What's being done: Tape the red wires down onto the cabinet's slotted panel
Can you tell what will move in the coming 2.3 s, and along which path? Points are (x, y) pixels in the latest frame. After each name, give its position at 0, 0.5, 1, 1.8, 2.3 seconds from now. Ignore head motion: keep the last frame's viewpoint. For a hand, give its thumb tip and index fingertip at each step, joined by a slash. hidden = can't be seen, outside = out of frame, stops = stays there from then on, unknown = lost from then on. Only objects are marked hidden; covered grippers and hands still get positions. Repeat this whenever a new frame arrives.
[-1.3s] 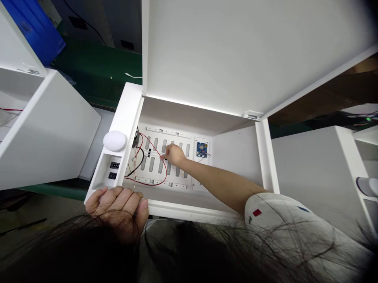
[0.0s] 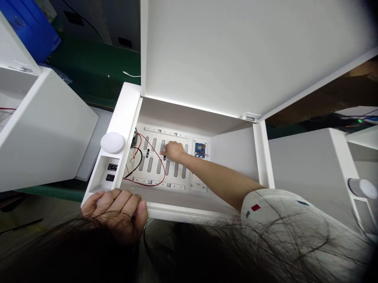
right hand: (159, 152)/(167, 154) (166, 154)/(171, 153) (161, 154)/(169, 153) (167, 155)/(176, 154) (170, 156)/(177, 153)

